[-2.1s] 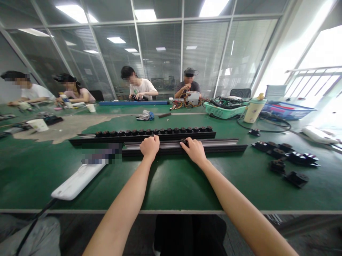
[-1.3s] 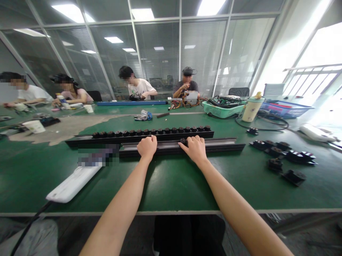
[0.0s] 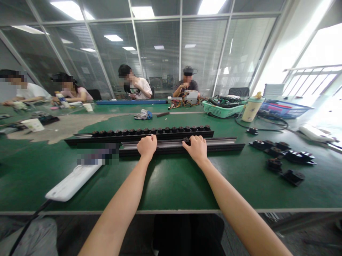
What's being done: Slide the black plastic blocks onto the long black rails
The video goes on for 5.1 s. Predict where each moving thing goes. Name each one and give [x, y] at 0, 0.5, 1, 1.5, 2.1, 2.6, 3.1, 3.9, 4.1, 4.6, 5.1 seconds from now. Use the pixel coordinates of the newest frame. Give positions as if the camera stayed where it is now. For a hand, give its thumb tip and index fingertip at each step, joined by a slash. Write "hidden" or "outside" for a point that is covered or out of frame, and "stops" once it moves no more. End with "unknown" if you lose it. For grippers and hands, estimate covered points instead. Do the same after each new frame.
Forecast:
small black plastic block: [187, 141] [188, 141] [189, 141] [191, 141] [191, 141] [191, 141] [192, 141] [193, 141] [194, 141] [195, 140] [197, 140]
right hand: [185, 141]/[189, 143] [186, 141]/[190, 142] [184, 141]/[189, 140] [186, 141]/[190, 140] [187, 141]/[192, 140] [188, 141]/[193, 141] [189, 141]/[194, 141] [190, 141]/[195, 141] [190, 141]/[195, 140] [192, 141]/[197, 140] [194, 141]/[198, 140]

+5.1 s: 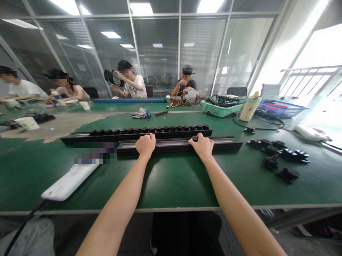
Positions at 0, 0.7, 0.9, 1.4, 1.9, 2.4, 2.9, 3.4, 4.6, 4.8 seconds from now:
small black plastic block: [196, 139] [198, 139] [199, 139] [199, 138] [200, 138] [200, 138] [203, 139] [203, 138] [207, 139] [207, 139]
right hand: [192, 139]/[197, 139] [195, 139]/[199, 139] [196, 139]/[200, 139] [196, 139]/[201, 139] [197, 139]/[201, 139] [197, 139]/[201, 139] [200, 139]/[204, 139] stops

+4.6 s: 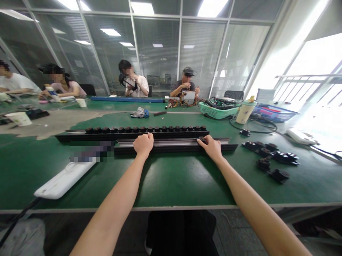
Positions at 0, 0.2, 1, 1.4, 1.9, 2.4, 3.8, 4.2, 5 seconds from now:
small black plastic block: [205, 140] [204, 140] [206, 141] [207, 140] [209, 140] [209, 140] stops
right hand: [199, 140]/[203, 141] [198, 139]/[203, 141] [200, 138]/[203, 141] [202, 139]/[205, 140] [203, 139]/[207, 140] [204, 138]/[207, 141] [205, 138]/[208, 141] stops

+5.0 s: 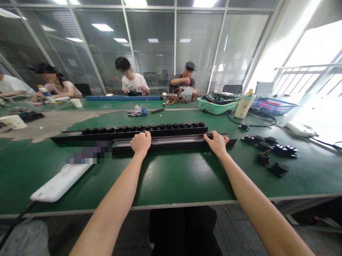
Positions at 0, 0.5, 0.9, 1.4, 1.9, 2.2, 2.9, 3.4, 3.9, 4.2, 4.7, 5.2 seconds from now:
small black plastic block: [210, 136] [212, 136] [212, 136] [212, 135] [212, 136] [212, 136] [214, 135] [216, 135] [217, 135] [218, 135] [221, 134] [223, 135]
right hand: [205, 134]/[208, 136] [206, 134]/[209, 136] [207, 134]/[209, 136] [207, 135]/[209, 136] [207, 135]/[210, 136] [208, 135]/[210, 136] [209, 135]/[211, 136] [212, 135]/[214, 135] [213, 135]/[216, 135] [214, 135]/[216, 136] [217, 135]/[220, 135] [220, 135]/[223, 136]

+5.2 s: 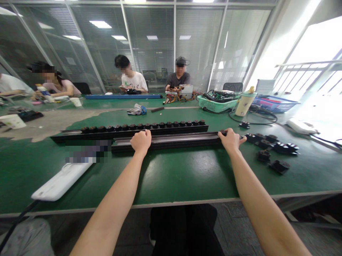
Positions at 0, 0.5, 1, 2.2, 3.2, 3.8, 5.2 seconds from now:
small black plastic block: [224, 133] [226, 133] [229, 133] [233, 132] [235, 133] [238, 133] [241, 133]
right hand: [220, 133]/[223, 134] [222, 133]/[226, 135] [225, 132]/[229, 132] [227, 132]/[232, 132] [227, 130]/[230, 132] [230, 131]/[233, 131] [233, 129]/[235, 132]

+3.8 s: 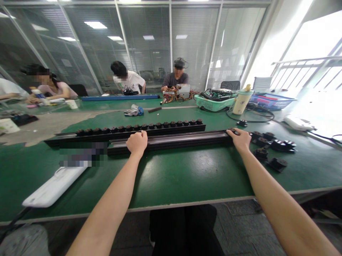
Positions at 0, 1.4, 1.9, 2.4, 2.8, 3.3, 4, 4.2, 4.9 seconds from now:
small black plastic block: [235, 132] [239, 132] [241, 131] [242, 133] [243, 135] [250, 135] [251, 134] stops

